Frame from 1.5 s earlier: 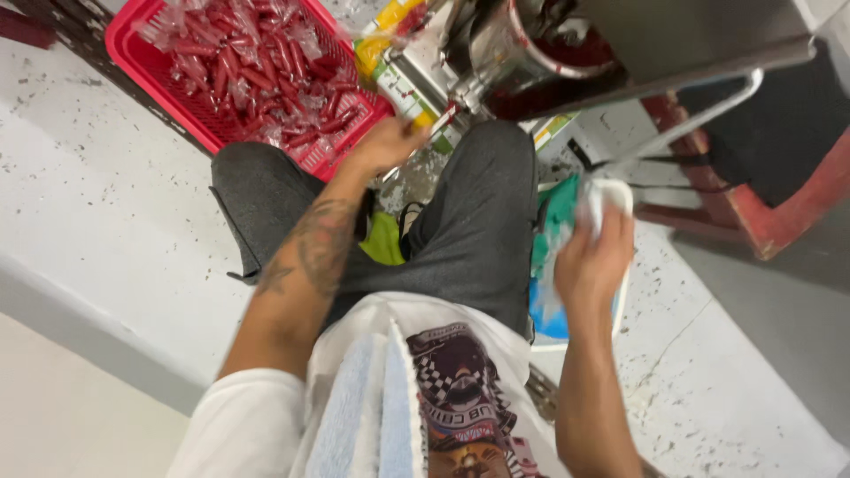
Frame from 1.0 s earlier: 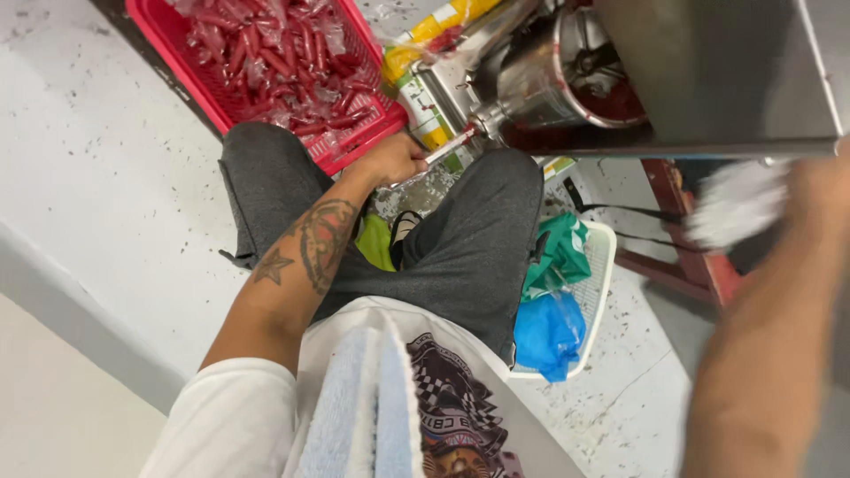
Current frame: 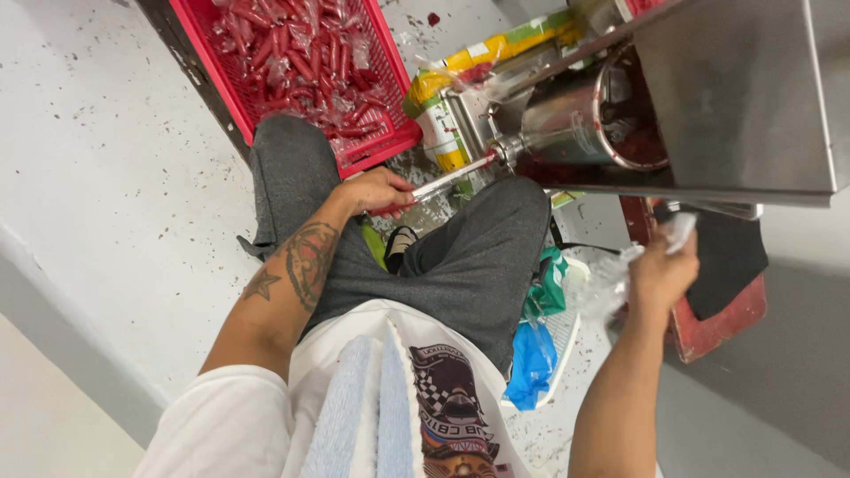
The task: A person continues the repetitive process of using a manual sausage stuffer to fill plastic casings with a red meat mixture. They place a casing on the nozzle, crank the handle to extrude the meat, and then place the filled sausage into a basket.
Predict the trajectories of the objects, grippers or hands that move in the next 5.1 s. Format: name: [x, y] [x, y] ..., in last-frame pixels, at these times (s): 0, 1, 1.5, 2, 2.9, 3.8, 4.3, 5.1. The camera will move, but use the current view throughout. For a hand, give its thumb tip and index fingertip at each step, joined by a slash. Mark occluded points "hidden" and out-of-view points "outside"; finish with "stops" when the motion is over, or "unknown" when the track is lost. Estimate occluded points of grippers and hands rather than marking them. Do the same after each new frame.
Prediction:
metal crank with black grip: [711, 210] [849, 175] hidden hidden hidden [660, 246] [724, 276] [740, 211]
bundle of clear plastic casings: [622, 276] [482, 285] [486, 275] [496, 280] [497, 278] [553, 318] [626, 372] [533, 290]
plastic sausage casing: hidden [476, 219] [470, 226] [382, 186] [413, 186] [419, 187] [395, 200] [385, 185]
left hand: [415, 198]/[416, 198] [474, 203]/[467, 189] [473, 199]/[459, 203] [379, 197]/[372, 187] [414, 195]/[411, 194] [430, 181]/[430, 189] [416, 188]/[415, 200] [398, 185]/[399, 183]
right hand: [650, 233]/[651, 233] [489, 238]/[491, 251] [509, 228]/[510, 243] [518, 233]/[521, 247] [518, 233]/[518, 247] [587, 290]/[597, 283] [659, 365]/[679, 347] [555, 243]/[552, 248]

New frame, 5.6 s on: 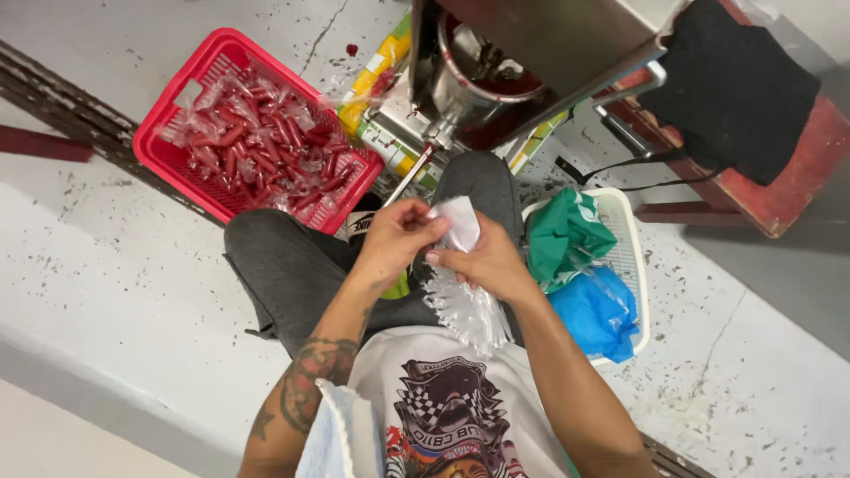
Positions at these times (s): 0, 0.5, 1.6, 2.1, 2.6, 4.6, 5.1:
metal crank with black grip: [618, 101] [618, 101] [618, 101] [618, 101] [618, 101] [704, 92] [595, 114]
bundle of clear plastic casings: [464, 279] [461, 270] [480, 263] [480, 263] [477, 264] [736, 249] [482, 299]
plastic sausage casing: hidden [442, 220] [366, 218] [367, 222] [381, 217] [371, 240] [246, 163]
left hand: [448, 224]/[435, 217] [430, 210]/[437, 201] [358, 225]/[361, 222] [356, 233]/[358, 224] [381, 222]/[380, 229] [386, 226]/[390, 225] [298, 192]/[258, 160]
right hand: [427, 250]/[442, 232] [444, 226]/[452, 234] [483, 206]/[485, 229] [483, 207]/[486, 229] [483, 207]/[485, 228] [779, 382]/[779, 375] [478, 241]/[477, 253]

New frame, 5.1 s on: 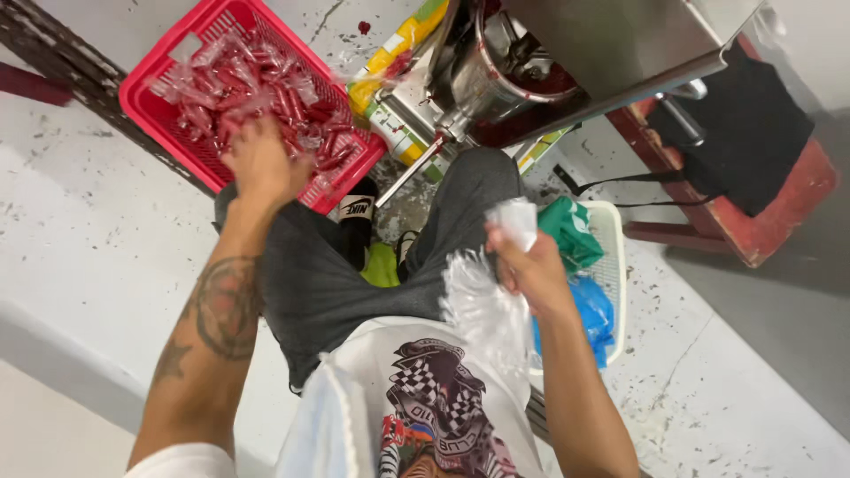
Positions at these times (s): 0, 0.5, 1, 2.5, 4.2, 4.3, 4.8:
metal crank with black grip: [675, 104] [675, 104] [675, 104] [675, 104] hidden [791, 93] [623, 130]
bundle of clear plastic casings: [491, 289] [474, 266] [470, 256] [492, 256] hidden [823, 259] [539, 277]
plastic sausage casing: hidden [455, 208] [457, 224] [385, 202] [379, 216] [376, 222] [350, 174]
left hand: [310, 159]/[272, 121] [454, 208]/[444, 181] [445, 196]/[448, 193] [390, 212]/[388, 206] [398, 196]/[401, 204] [396, 204]/[401, 205] [352, 184]/[347, 178]
right hand: [495, 231]/[491, 243] [467, 222]/[475, 224] [477, 199]/[480, 211] [498, 206]/[506, 207] unknown

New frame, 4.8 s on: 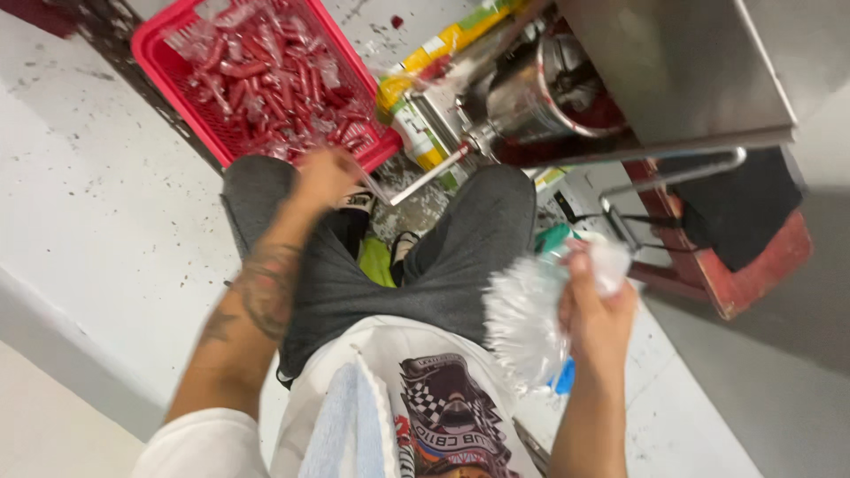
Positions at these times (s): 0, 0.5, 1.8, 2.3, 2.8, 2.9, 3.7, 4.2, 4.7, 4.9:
metal crank with black grip: [644, 185] [644, 185] [644, 185] [648, 228] [802, 143] [712, 172] [766, 135] [778, 137] stops
bundle of clear plastic casings: [542, 308] [477, 303] [486, 286] [569, 331] [715, 202] [641, 228] [816, 215] [481, 317] [473, 299] [479, 295]
plastic sausage casing: hidden [475, 230] [392, 202] [423, 181] [400, 201] [393, 206] [370, 219] [360, 163] hidden hidden
left hand: [357, 185]/[352, 179] [475, 225]/[470, 213] [391, 216]/[390, 206] [426, 182]/[405, 190] [416, 187]/[414, 204] [409, 193]/[410, 205] [384, 216]/[395, 210] [387, 189]/[367, 168] [457, 221]/[455, 197] [482, 246]/[482, 221]
right hand: [573, 254]/[567, 273] [485, 241]/[486, 255] [514, 231]/[508, 258] [587, 305]/[616, 301] [817, 134]/[806, 121] [701, 174]/[703, 157] outside [476, 254]/[484, 271] [476, 247]/[481, 251] [481, 247]/[484, 249]

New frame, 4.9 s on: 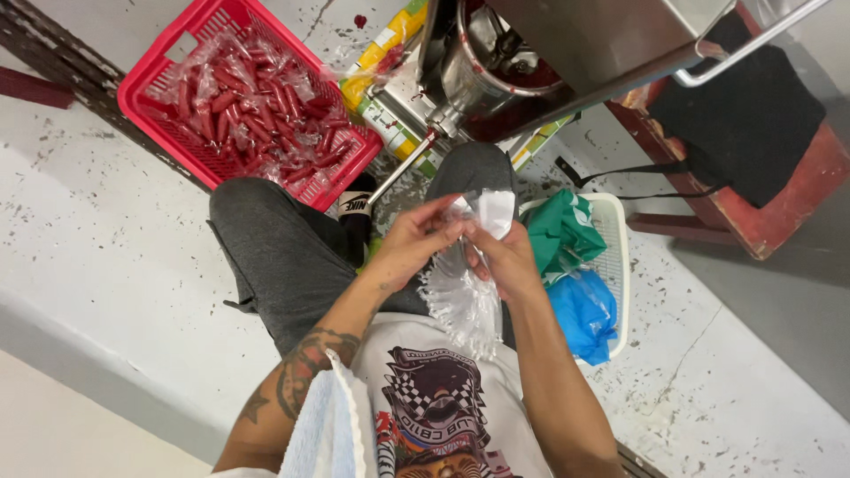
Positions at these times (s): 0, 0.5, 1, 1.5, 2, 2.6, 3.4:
metal crank with black grip: [770, 32] [770, 32] [770, 32] [770, 32] [845, 2] [618, 173] [645, 127]
bundle of clear plastic casings: [469, 276] [452, 269] [476, 260] [476, 264] [820, 105] [566, 317] [562, 261]
plastic sausage casing: [460, 212] [442, 223] [364, 204] [375, 206] [408, 174] [378, 209] [367, 221]
left hand: [463, 227]/[462, 201] [431, 195]/[439, 188] [364, 216]/[355, 200] [376, 216]/[372, 211] [419, 158]/[403, 162] [396, 189]/[396, 196] [382, 211]/[389, 205]
right hand: [463, 228]/[468, 229] [458, 212]/[462, 216] [488, 203]/[486, 221] [491, 206]/[484, 224] outside [579, 258]/[595, 247] [570, 208]/[592, 192]

